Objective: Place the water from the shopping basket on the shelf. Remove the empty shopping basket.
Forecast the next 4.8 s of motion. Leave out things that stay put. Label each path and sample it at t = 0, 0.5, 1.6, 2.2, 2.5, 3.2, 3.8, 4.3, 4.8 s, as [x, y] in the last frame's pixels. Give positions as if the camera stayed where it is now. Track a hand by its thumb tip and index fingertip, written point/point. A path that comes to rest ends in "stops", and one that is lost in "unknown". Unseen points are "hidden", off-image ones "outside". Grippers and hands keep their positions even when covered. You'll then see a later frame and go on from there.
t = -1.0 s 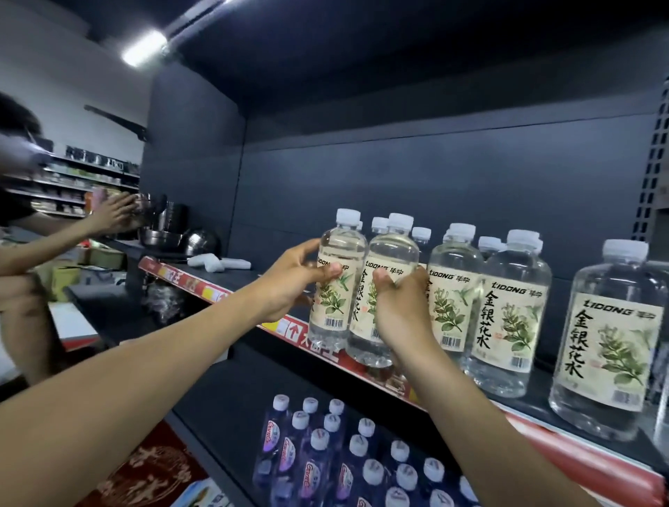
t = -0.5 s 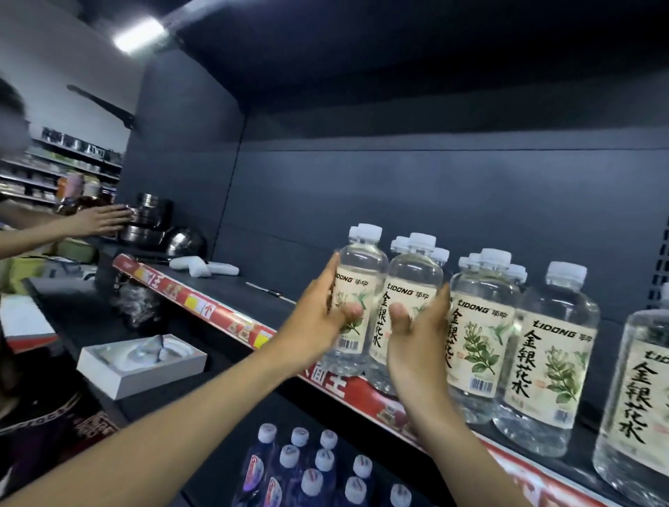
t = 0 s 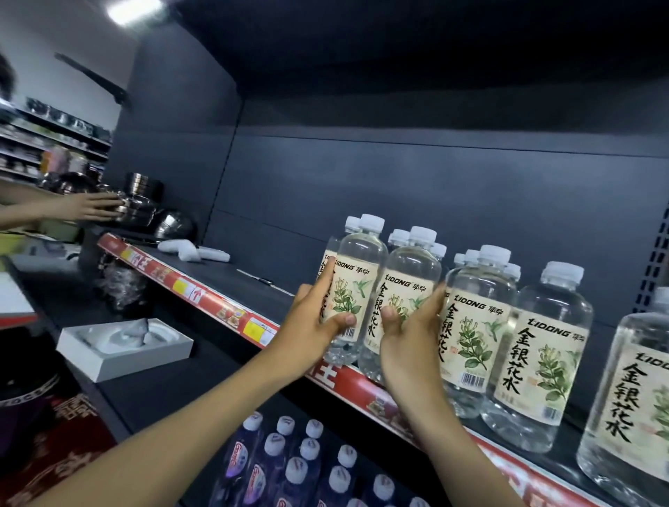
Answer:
left hand: [360, 310]/[335, 249] [354, 301]/[333, 253] [338, 322]/[327, 271] outside unknown
right hand: [380, 304]/[443, 276] [385, 302]/[444, 276] [369, 350]/[417, 298] [8, 481]/[67, 377] unknown

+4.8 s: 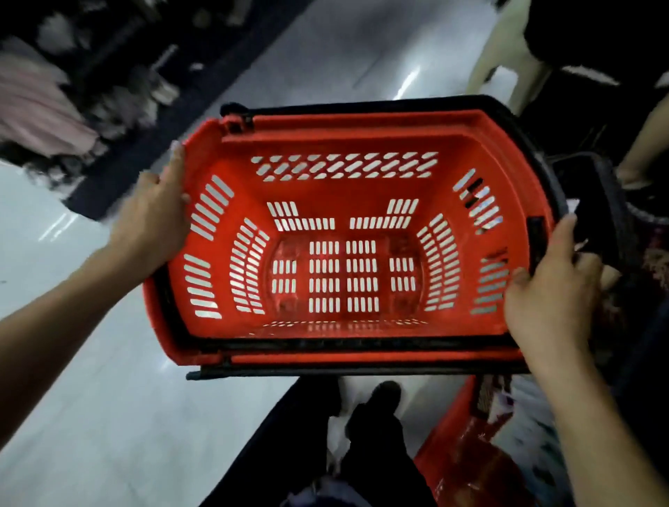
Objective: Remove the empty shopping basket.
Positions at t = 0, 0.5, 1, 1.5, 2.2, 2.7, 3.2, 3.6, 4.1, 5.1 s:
red shopping basket with black handles: [350, 246] outside outside outside outside outside outside hidden hidden hidden
left hand: [187, 200]/[174, 141] outside outside outside unknown
right hand: [525, 272]/[575, 216] [240, 141]/[233, 49] outside outside outside unknown

